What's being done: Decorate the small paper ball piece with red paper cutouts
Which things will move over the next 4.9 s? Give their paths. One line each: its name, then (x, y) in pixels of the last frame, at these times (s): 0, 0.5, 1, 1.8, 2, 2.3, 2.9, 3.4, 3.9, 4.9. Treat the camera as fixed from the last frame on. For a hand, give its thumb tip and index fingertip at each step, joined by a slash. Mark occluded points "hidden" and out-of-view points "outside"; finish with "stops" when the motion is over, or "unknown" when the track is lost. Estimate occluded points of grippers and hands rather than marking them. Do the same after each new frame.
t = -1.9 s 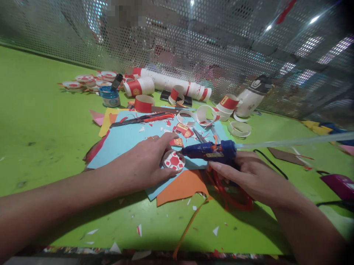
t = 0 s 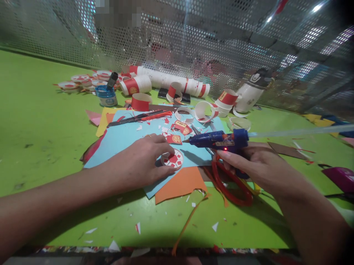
blue hot glue gun: (220, 140) (224, 137) (233, 138) (216, 148) (214, 149) (212, 149) stops
left hand: (177, 166)/(174, 160) (173, 166)/(173, 143) (172, 168)/(176, 139) (173, 166)/(177, 134) (173, 166)/(178, 136) stops
right hand: (219, 152)/(229, 168) (219, 152)/(225, 164) (224, 153)/(218, 160) (212, 159)/(220, 180) (210, 160)/(215, 175) (208, 161)/(210, 171) (207, 159)/(219, 179) (208, 159)/(228, 178) stops

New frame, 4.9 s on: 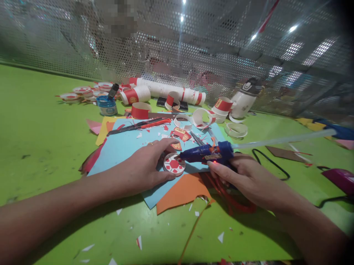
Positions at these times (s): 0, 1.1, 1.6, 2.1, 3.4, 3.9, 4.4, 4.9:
round white paper ball piece with red patches: (174, 164) (174, 162) (176, 162) (166, 138) (162, 137) (162, 137) (171, 161) (171, 165)
blue hot glue gun: (211, 152) (238, 134) (231, 143) hidden (235, 139) stops
left hand: (176, 173)/(179, 145) (178, 171)/(177, 139) (182, 172)/(179, 138) (179, 154)/(169, 124) (171, 144)/(162, 116) (171, 145)/(164, 116) (176, 172)/(177, 138) (176, 174)/(182, 140)
right hand: (209, 164)/(231, 182) (234, 148)/(238, 171) (228, 155)/(232, 170) unknown

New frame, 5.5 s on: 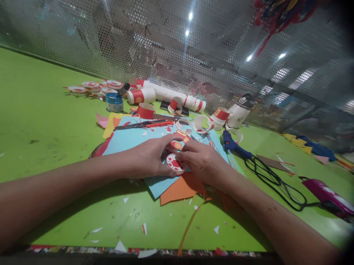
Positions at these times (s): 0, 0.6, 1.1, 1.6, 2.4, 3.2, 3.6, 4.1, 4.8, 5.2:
right hand: (182, 157)/(175, 160) (178, 159)/(179, 164) (180, 162)/(178, 164) (186, 153)/(190, 158) (184, 157)/(187, 161) (183, 158)/(184, 164) (185, 158)/(185, 163) (179, 158)/(184, 164) (180, 157)/(185, 164) (190, 156)/(183, 154)

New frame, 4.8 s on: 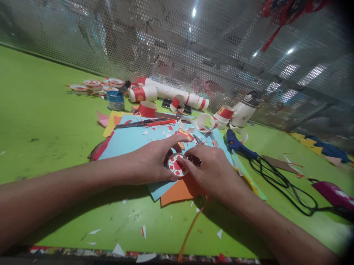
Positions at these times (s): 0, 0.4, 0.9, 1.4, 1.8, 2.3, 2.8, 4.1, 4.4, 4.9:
right hand: (182, 157)/(187, 164) (192, 156)/(185, 154) (189, 163)/(178, 163) (191, 166)/(178, 163) (192, 163)/(182, 165) (196, 147)/(193, 148) (189, 154)/(187, 161) (187, 156)/(187, 162) stops

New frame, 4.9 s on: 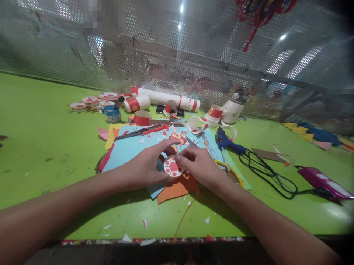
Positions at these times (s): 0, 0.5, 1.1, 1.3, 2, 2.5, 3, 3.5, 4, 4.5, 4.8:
round white paper ball piece with red patches: (173, 166) (174, 166) (175, 166) (173, 165) (174, 167) (174, 169) (175, 168) (174, 167) (174, 160) (174, 156) (172, 156)
left hand: (174, 178)/(181, 143) (176, 177)/(180, 141) (176, 175)/(182, 141) (175, 174)/(179, 139) (176, 176)/(181, 141) (176, 178)/(183, 143) (175, 179)/(179, 141) (176, 179)/(181, 142) (174, 170)/(176, 136) (175, 164)/(175, 140) (172, 163)/(175, 141)
right hand: (177, 158)/(179, 165) (176, 158)/(177, 164) (175, 157)/(176, 162) (177, 156)/(175, 160) (174, 159)/(177, 162) (173, 163)/(175, 162) (175, 159)/(178, 164) (173, 161)/(176, 164) (194, 137)/(193, 146) (185, 148)/(182, 146) (182, 152)/(176, 154)

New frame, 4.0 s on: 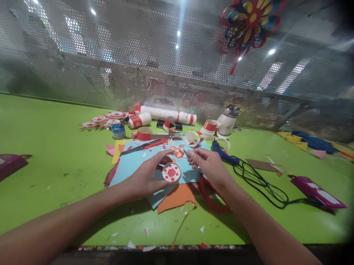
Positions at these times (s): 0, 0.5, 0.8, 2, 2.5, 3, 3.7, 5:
round white paper ball piece with red patches: (171, 173) (171, 170) (170, 169) (163, 167) (163, 166) (162, 166) (161, 173) hidden
black smartphone: (169, 126) (169, 126) (169, 126) (169, 126) (167, 125) (180, 103) (166, 138) (165, 152)
left hand: (172, 182)/(174, 152) (173, 177)/(173, 155) (170, 175)/(172, 156) (163, 172)/(167, 154) (164, 172)/(167, 153) (163, 172)/(165, 151) unknown
right hand: (188, 152)/(188, 160) (181, 162)/(179, 160) (179, 166)/(173, 167) unknown

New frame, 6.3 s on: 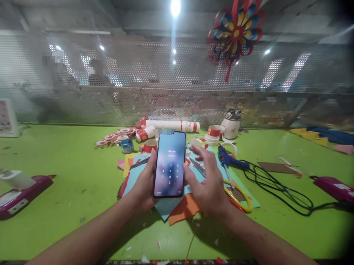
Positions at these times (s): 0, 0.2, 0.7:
right hand: (186, 168)/(189, 148) (175, 186)/(171, 160) (183, 183)/(178, 161)

